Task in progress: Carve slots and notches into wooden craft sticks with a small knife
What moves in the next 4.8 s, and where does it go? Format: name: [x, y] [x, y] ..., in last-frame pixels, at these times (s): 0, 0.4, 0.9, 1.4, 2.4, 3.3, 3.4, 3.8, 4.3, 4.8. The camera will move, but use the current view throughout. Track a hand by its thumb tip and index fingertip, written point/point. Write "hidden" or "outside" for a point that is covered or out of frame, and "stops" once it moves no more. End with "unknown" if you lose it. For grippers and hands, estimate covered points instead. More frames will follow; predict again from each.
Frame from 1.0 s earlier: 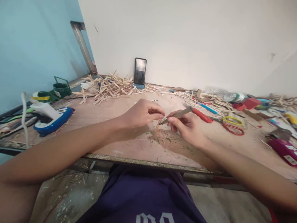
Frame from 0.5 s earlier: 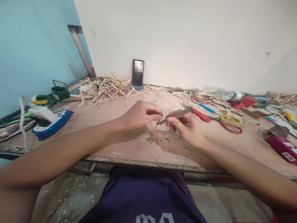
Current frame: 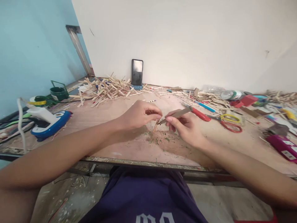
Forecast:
small carving knife with brown handle: [175, 115] [170, 118] [169, 118] [168, 121] [180, 115] [185, 110] [179, 112] [172, 119] [170, 123] [170, 128]
notched wooden craft stick: [155, 127] [155, 126] [155, 126] [156, 125] [157, 125] [164, 133] [163, 133] [163, 133] [160, 133] [156, 131]
left hand: [161, 117]/[161, 121] [161, 117]/[161, 121] [161, 117]/[161, 120] [161, 117]/[161, 120] [162, 119]/[164, 119] [156, 130]/[155, 134] [157, 130]/[155, 133] [156, 131]/[156, 134] [151, 126]/[154, 131] [158, 134]/[154, 131]
right hand: [163, 119]/[164, 124] [161, 121]/[163, 125] [162, 121]/[163, 126] [160, 123]/[162, 129] [170, 114]/[172, 123] [175, 107]/[179, 120] [169, 110]/[178, 122] [164, 119]/[171, 127] [168, 124]/[169, 125] [175, 131]/[164, 128]

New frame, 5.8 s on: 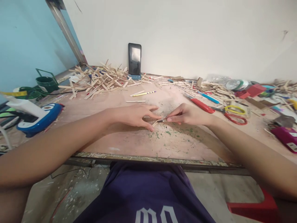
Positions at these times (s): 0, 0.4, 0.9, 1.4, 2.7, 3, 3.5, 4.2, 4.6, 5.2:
small carving knife with brown handle: [170, 118] [169, 118] [170, 118] [169, 118] [169, 118] [169, 118] [171, 113] [170, 115] [173, 109] hidden
notched wooden craft stick: [155, 123] [156, 123] [156, 123] [156, 124] [155, 123] [155, 123] [160, 121] [160, 122] [159, 123] [174, 104]
left hand: [155, 131]/[162, 118] [155, 131]/[162, 118] [155, 131]/[163, 118] [155, 131]/[162, 118] [154, 132]/[162, 118] [153, 130]/[160, 117] [149, 118]/[150, 122] [151, 119]/[152, 121] [151, 120]/[149, 122] [167, 103]/[163, 108]
right hand: [166, 121]/[169, 126] [165, 121]/[164, 124] [166, 121]/[166, 124] [166, 121]/[168, 126] [165, 122]/[164, 123] [166, 121]/[164, 123] [168, 118]/[165, 116] [170, 118]/[166, 119] [168, 111]/[166, 112] [182, 96]/[173, 111]

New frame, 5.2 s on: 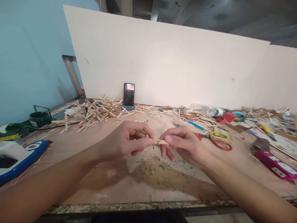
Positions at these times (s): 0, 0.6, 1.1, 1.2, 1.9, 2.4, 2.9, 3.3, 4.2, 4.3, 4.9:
notched wooden craft stick: [160, 142] [161, 151] [156, 145] [155, 146] [153, 148] [152, 148] [152, 148] [152, 148] [148, 140] [149, 139] [149, 142]
left hand: [154, 141]/[151, 145] [152, 150]/[153, 156] [153, 148]/[149, 154] [152, 149]/[148, 153] [148, 149]/[146, 154] [147, 147]/[142, 153] [149, 147]/[145, 151] [149, 146]/[141, 151] [138, 130]/[137, 127] [141, 130]/[139, 128] [149, 140]/[146, 144]
right hand: [164, 137]/[160, 148] [170, 150]/[159, 154] [153, 149]/[156, 155] [151, 149]/[155, 155] [150, 148]/[152, 155] [149, 149]/[150, 155] [147, 149]/[152, 156] [148, 149]/[151, 155] [152, 142]/[151, 143] [152, 142]/[152, 143] [151, 144]/[148, 146]

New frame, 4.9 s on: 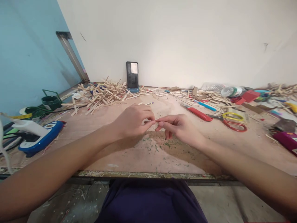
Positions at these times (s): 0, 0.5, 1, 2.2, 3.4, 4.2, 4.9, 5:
small carving knife with brown handle: hidden hidden hidden [171, 125] [165, 136] stops
notched wooden craft stick: [155, 122] [156, 123] [155, 125] [158, 144] stops
left hand: [154, 120]/[152, 124] [152, 124]/[149, 126] [151, 119]/[146, 124] [149, 140]/[145, 142] [148, 142]/[141, 140] [148, 142]/[142, 140] [150, 144]/[142, 141] [150, 144]/[142, 141]
right hand: [157, 123]/[154, 126] [157, 124]/[152, 126] [156, 128]/[151, 129] [171, 127]/[168, 127] [166, 141]/[163, 141] unknown

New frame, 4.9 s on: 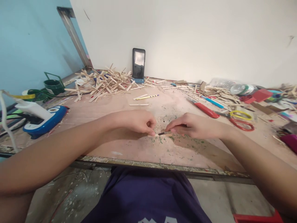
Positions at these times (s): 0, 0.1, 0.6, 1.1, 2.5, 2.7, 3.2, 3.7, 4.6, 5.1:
left hand: [155, 136]/[146, 132] [155, 136]/[146, 133] [154, 136]/[147, 133] [152, 138]/[150, 136] [149, 138]/[153, 140] [149, 138]/[153, 140] [149, 138]/[154, 140] [149, 138]/[154, 140] [153, 134]/[157, 138] [154, 130]/[156, 134]
right hand: [172, 131]/[164, 134] [172, 131]/[164, 134] [171, 133]/[163, 135] [168, 135]/[164, 137] [169, 138]/[162, 137] [169, 136]/[161, 136] [169, 137]/[162, 136] [168, 136]/[162, 136] [170, 136]/[163, 136] [174, 134]/[166, 135]

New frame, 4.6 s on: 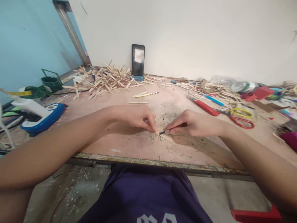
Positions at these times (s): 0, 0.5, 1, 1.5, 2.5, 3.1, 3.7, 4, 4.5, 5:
notched wooden craft stick: [163, 136] [162, 138] [160, 139] [160, 134] stops
left hand: [153, 132]/[156, 136] [153, 128]/[155, 132] [161, 134]/[157, 132] [164, 146]/[156, 130] [163, 146]/[152, 133] [163, 146]/[153, 132] [163, 146]/[152, 132] [162, 146]/[153, 132] stops

